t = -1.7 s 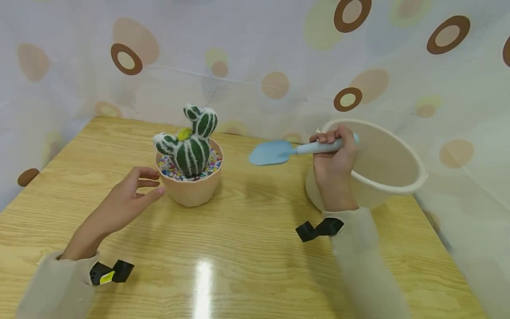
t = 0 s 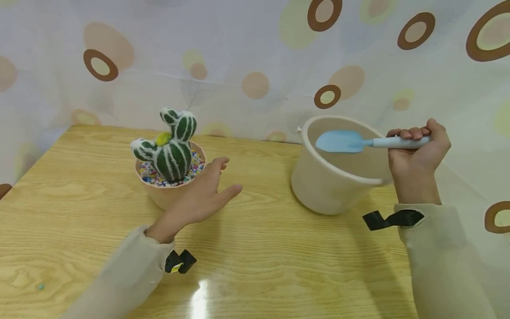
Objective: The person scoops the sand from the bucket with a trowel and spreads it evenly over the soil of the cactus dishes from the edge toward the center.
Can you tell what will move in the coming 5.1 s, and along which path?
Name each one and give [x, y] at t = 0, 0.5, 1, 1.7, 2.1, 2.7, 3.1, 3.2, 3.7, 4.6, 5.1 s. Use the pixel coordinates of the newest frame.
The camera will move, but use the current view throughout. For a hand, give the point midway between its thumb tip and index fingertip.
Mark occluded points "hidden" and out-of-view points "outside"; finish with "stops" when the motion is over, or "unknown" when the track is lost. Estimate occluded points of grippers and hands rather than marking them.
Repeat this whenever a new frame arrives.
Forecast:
light blue trowel: [371, 143] [382, 147] [382, 147] [375, 150] [375, 151] [368, 152] [365, 157] [365, 155] [361, 159] [339, 157] [346, 153]
left hand: [241, 170] [272, 151] [288, 140] [307, 139] [320, 146] stops
right hand: [423, 129] [433, 132] [428, 128] [406, 123] [381, 128] [361, 135] [366, 133] [364, 134] [355, 142] [333, 142] [368, 128]

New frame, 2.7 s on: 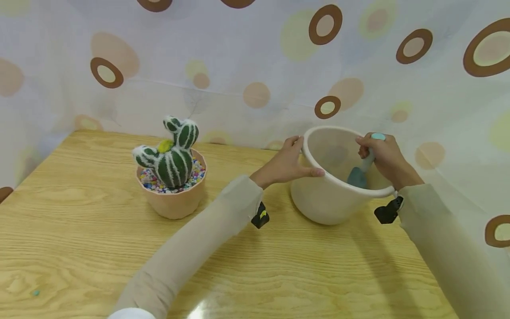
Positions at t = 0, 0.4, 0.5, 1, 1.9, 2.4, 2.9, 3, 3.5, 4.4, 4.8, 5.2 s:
light blue trowel: [367, 162] [365, 167] [365, 164] [360, 168] [339, 166] [346, 162] [351, 160] [351, 160] [356, 160] [360, 161] [360, 156] [361, 154]
right hand: [361, 145] [365, 143] [363, 144] [354, 151] [332, 151] [367, 138] [394, 142] [396, 143] [406, 150] [414, 152] [416, 153] [418, 152]

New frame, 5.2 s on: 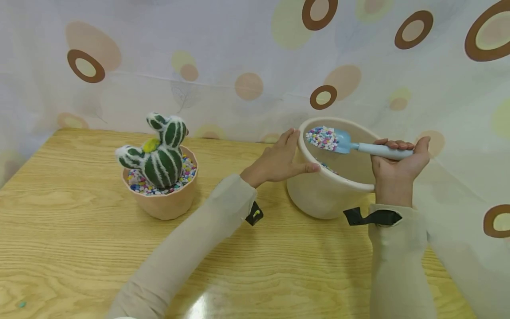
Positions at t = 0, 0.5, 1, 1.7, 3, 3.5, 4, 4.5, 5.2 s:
light blue trowel: [359, 146] [355, 144] [347, 140] [331, 138] [306, 138] [298, 142] [289, 140] [279, 137] [264, 141]
left hand: [313, 148] [310, 148] [294, 144] [275, 143] [246, 182] [229, 205] [209, 212] [167, 205] [147, 170]
right hand: [417, 143] [414, 143] [407, 140] [385, 135] [363, 131] [353, 132] [345, 127] [335, 122] [318, 124]

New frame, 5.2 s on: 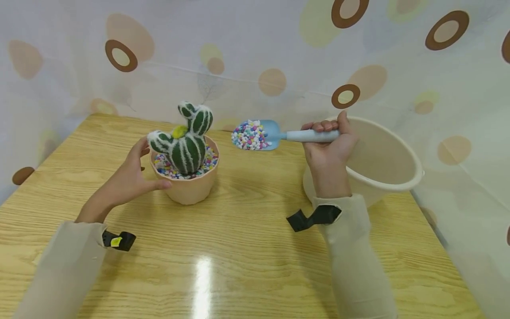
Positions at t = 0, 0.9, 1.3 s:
light blue trowel: [285, 136] [260, 148] [256, 152]
right hand: [341, 121] [313, 132] [309, 136]

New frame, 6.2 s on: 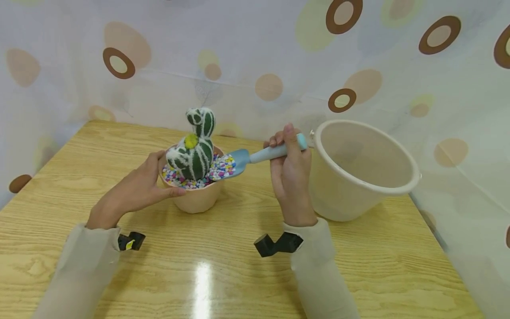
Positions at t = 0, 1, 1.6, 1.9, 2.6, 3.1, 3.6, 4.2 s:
right hand: [291, 133] [297, 132] [294, 133] [290, 135] [291, 133] [281, 137] [285, 137] [286, 136]

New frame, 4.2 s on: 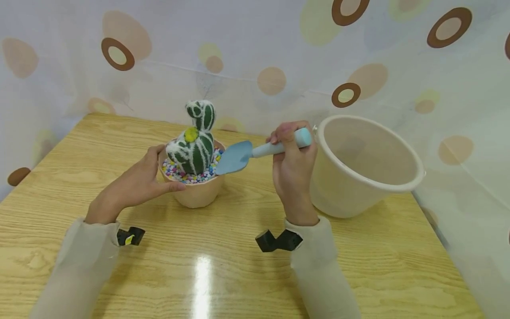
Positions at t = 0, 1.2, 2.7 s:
light blue trowel: [261, 152] [319, 143] hidden
right hand: [288, 130] [371, 118] unknown

